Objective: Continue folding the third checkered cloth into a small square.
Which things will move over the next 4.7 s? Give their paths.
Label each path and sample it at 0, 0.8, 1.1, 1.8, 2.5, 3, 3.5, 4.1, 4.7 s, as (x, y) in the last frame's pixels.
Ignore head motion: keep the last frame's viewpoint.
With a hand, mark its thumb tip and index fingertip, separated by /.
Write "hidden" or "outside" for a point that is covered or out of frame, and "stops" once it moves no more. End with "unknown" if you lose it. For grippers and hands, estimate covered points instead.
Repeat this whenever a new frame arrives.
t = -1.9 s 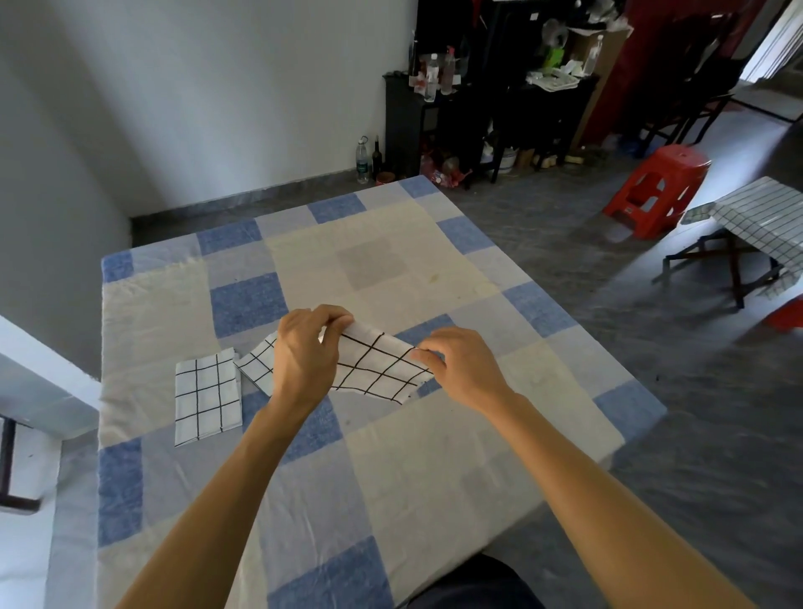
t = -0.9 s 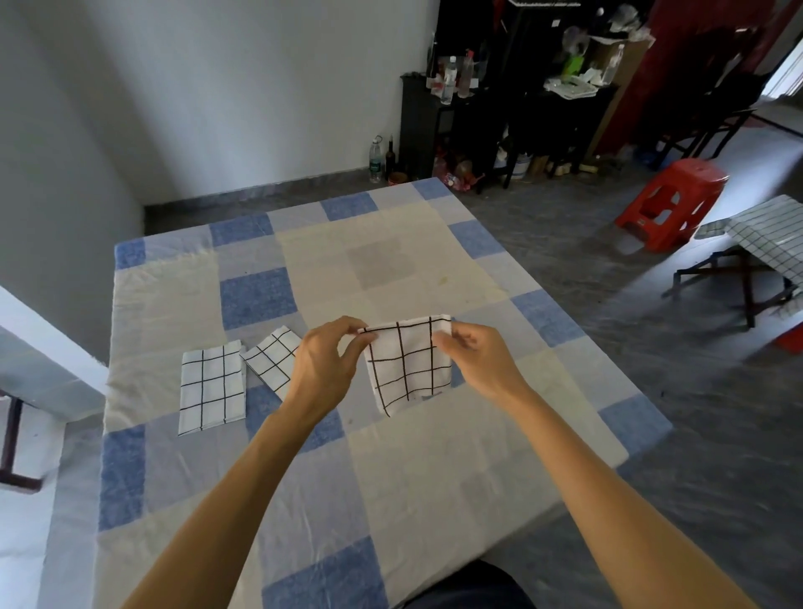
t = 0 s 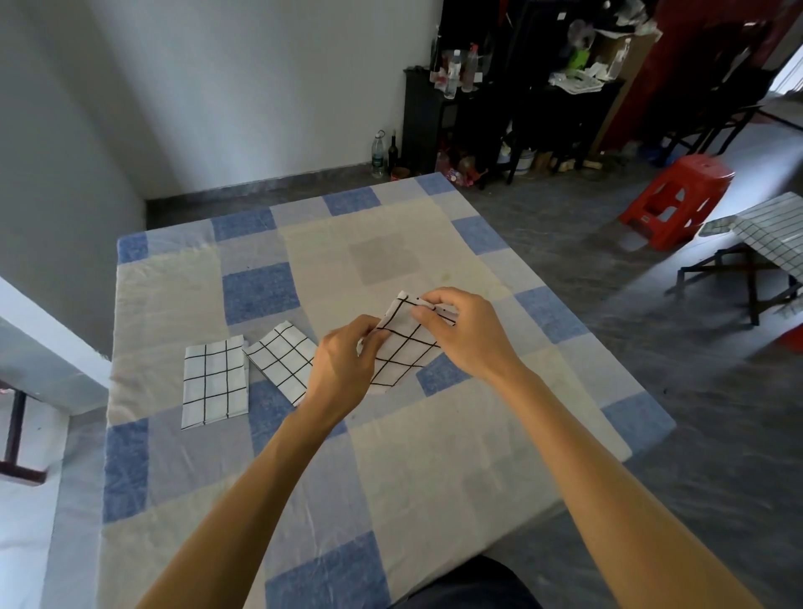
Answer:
white checkered cloth: (404, 342) (405, 338) (408, 342) (386, 349) (394, 351) (386, 381) (372, 371) (389, 371) (398, 355)
left hand: (385, 327)/(384, 329) (357, 344)/(351, 362) (328, 367)/(331, 379) (374, 322)/(376, 323) (374, 319)/(357, 287) (386, 322)/(388, 327) (356, 315)/(362, 318) (371, 339)/(359, 346) (367, 330)/(362, 333)
right hand: (414, 308)/(415, 303) (431, 286)/(423, 286) (431, 292)/(427, 294) (388, 315)/(391, 317) (413, 323)/(415, 322) (395, 345)/(407, 352) (427, 391)/(443, 408) (406, 350)/(412, 356) (419, 325)/(421, 319)

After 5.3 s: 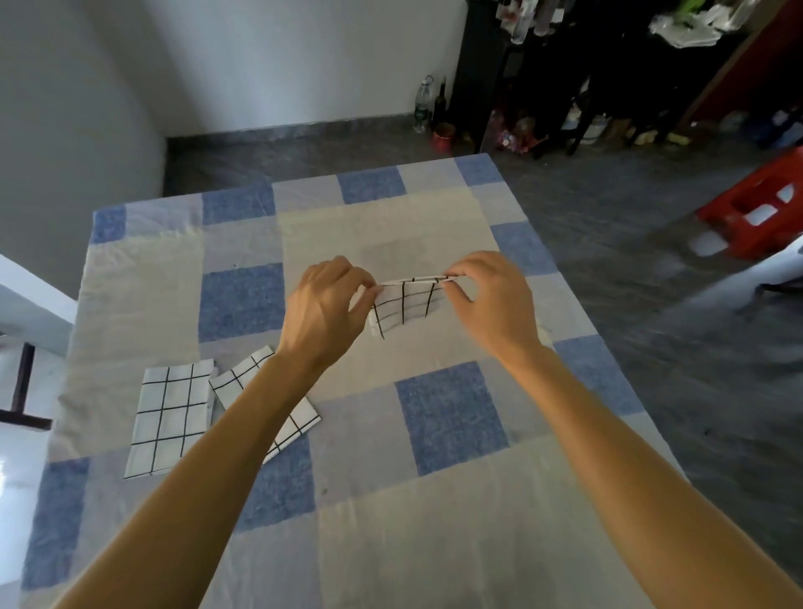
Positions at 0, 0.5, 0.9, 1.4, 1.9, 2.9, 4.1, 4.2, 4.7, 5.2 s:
white checkered cloth: (405, 303) (425, 337) (433, 349) stops
white checkered cloth: (261, 402) (261, 402) (261, 402) (261, 402) (261, 402) (261, 402) (271, 390) (283, 385) (333, 380) (332, 380)
left hand: (377, 283)/(367, 283) (390, 388)/(399, 388) (404, 406)/(412, 408) (426, 404)/(416, 385) (434, 384)/(418, 356) (361, 403)/(347, 381) (269, 445)/(270, 442) (278, 438)/(280, 436) (306, 443)/(317, 429) (310, 452)/(311, 443)
right hand: (450, 277)/(452, 275) (470, 367)/(466, 363) (480, 384)/(472, 379) (448, 363)/(447, 347) (444, 354)/(443, 335) (398, 374)/(401, 347) (317, 414)/(316, 414) (326, 409)/(327, 410) (366, 415)/(366, 415) (361, 422)/(362, 423)

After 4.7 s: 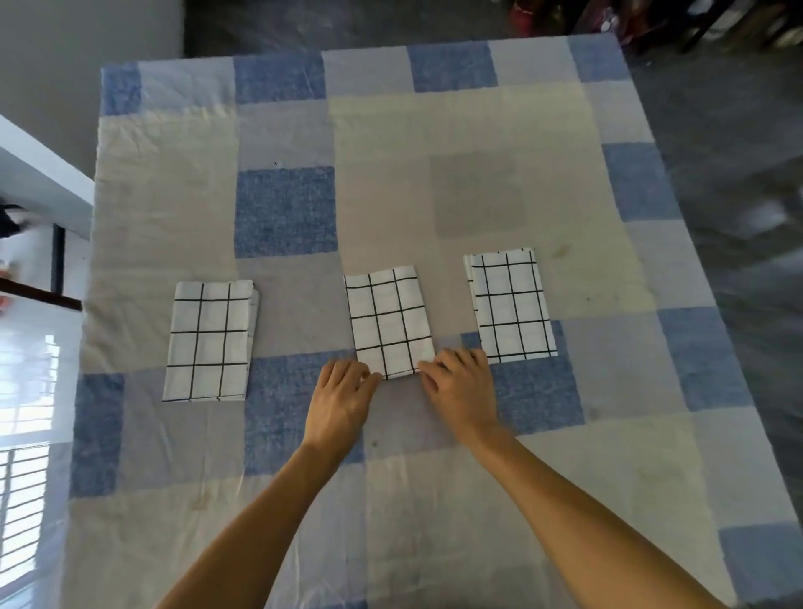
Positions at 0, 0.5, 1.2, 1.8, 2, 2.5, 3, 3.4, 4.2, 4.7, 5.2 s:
white checkered cloth: (211, 340) (211, 340) (211, 340) (215, 338) (215, 338) (225, 337) (251, 349) stops
left hand: (356, 390)/(369, 377) (359, 399)/(362, 392) (191, 417)/(185, 392) (174, 428)/(177, 408) (170, 431)/(178, 406) (175, 425)/(191, 404) (201, 439)/(216, 426) (195, 446)/(211, 427) (357, 413)/(369, 396) (358, 406)/(367, 399) (419, 387)/(400, 342)
right hand: (425, 368)/(425, 369) (418, 374)/(419, 376) (259, 405)/(254, 389) (230, 396)/(236, 395) (228, 396)/(236, 396) (247, 383)/(253, 387) (278, 396)/(285, 398) (278, 402)/(283, 401) (451, 386)/(451, 370) (429, 382)/(432, 379) (491, 341)/(522, 310)

